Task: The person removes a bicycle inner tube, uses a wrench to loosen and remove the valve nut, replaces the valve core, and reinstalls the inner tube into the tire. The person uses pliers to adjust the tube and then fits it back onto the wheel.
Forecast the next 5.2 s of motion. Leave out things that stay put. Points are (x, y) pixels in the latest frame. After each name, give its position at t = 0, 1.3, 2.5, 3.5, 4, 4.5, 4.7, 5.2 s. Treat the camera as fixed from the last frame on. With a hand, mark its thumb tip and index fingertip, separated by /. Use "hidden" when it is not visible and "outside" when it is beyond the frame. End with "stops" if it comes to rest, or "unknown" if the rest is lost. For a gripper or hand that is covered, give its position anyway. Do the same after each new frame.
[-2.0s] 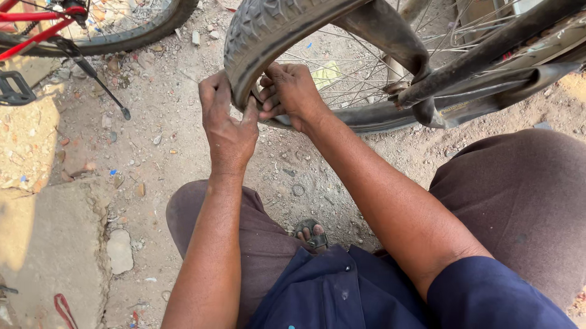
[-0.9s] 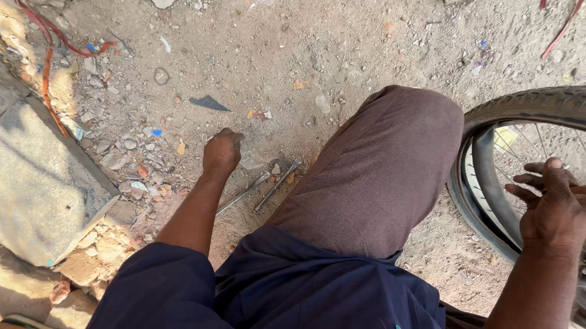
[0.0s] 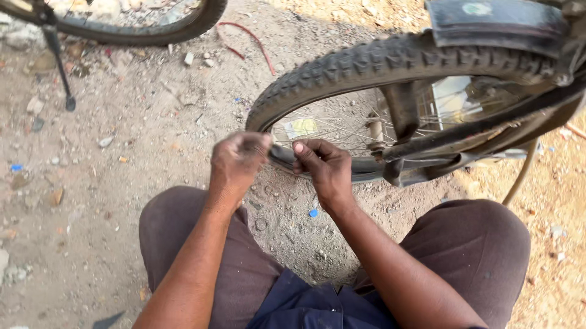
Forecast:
bicycle wheel with knobby tire: (366, 71) (366, 79) (368, 80) (359, 80) stops
left hand: (266, 140)/(257, 132) (275, 121)/(264, 114) stops
right hand: (294, 149)/(291, 146) (297, 122)/(291, 124) (299, 122)/(291, 120) (296, 119)/(287, 125) (313, 123)/(302, 125) (311, 121)/(300, 126) (312, 128)/(298, 126) (314, 121)/(303, 129)

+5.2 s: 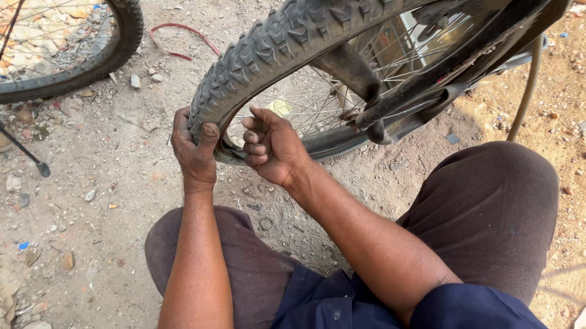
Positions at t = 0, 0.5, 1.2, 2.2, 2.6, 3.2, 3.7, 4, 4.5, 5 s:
bicycle wheel with knobby tire: (295, 42) (294, 37) (298, 16) (266, 49) (266, 49) (257, 64) (248, 69) (238, 76) (229, 80) (233, 68)
black rubber inner tube: (359, 77) (359, 77) (401, 89) (412, 96) (343, 130) (343, 130) (343, 130) (325, 138) (303, 142) (309, 136)
left hand: (209, 129)/(205, 115) (201, 125)/(195, 107) (227, 133)/(201, 120) (229, 160)/(210, 161) (249, 164)/(228, 153) (233, 126)/(197, 127) (250, 144)/(204, 142) (246, 152)/(207, 152) (253, 158)/(231, 145) (244, 155)/(229, 143)
right hand: (262, 106)/(250, 120) (291, 129)/(286, 138) (396, 90)/(383, 83) (394, 99)/(391, 93) (302, 182)/(308, 187) (313, 151)/(306, 163) (310, 149)/(302, 163) (296, 150)/(301, 156) (254, 164)/(236, 137) (261, 144)/(247, 135)

